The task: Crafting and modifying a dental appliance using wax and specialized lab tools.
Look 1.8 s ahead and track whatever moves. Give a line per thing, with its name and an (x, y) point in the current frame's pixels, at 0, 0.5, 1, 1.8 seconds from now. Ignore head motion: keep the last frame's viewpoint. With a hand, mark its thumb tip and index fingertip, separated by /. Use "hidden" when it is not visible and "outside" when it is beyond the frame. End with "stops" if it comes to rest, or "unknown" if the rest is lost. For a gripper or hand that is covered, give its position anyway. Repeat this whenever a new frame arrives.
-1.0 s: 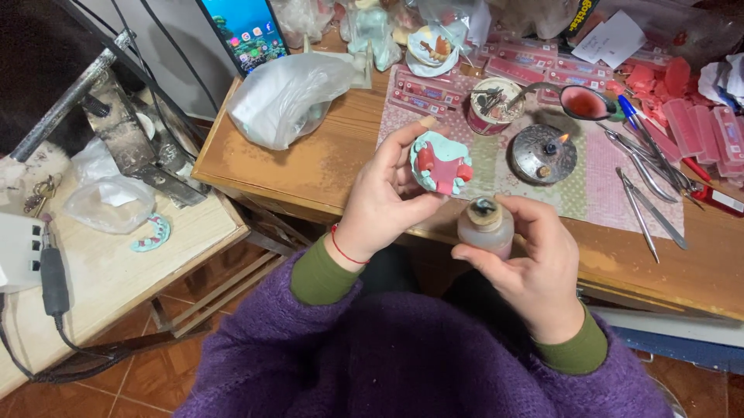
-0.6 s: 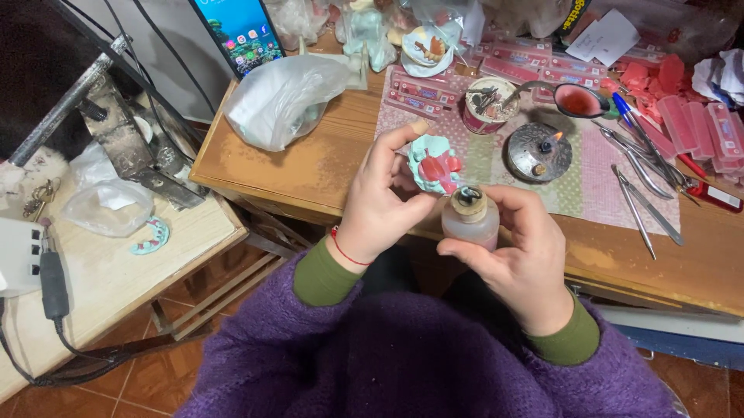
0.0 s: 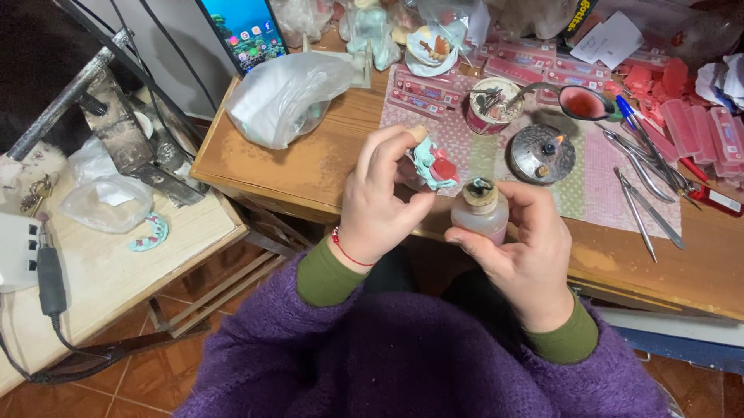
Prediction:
mint green dental cast with pink wax: (430, 163) (429, 162) (437, 185) (430, 191)
translucent plastic alcohol torch bottle: (479, 211) (483, 208) (502, 202) (484, 211)
left hand: (428, 186)/(415, 130) (428, 185)/(410, 129) (421, 213)/(449, 153) (403, 189)/(458, 175)
right hand: (450, 235)/(498, 186) (456, 234)/(500, 188) (480, 238)/(511, 179) (459, 238)/(498, 188)

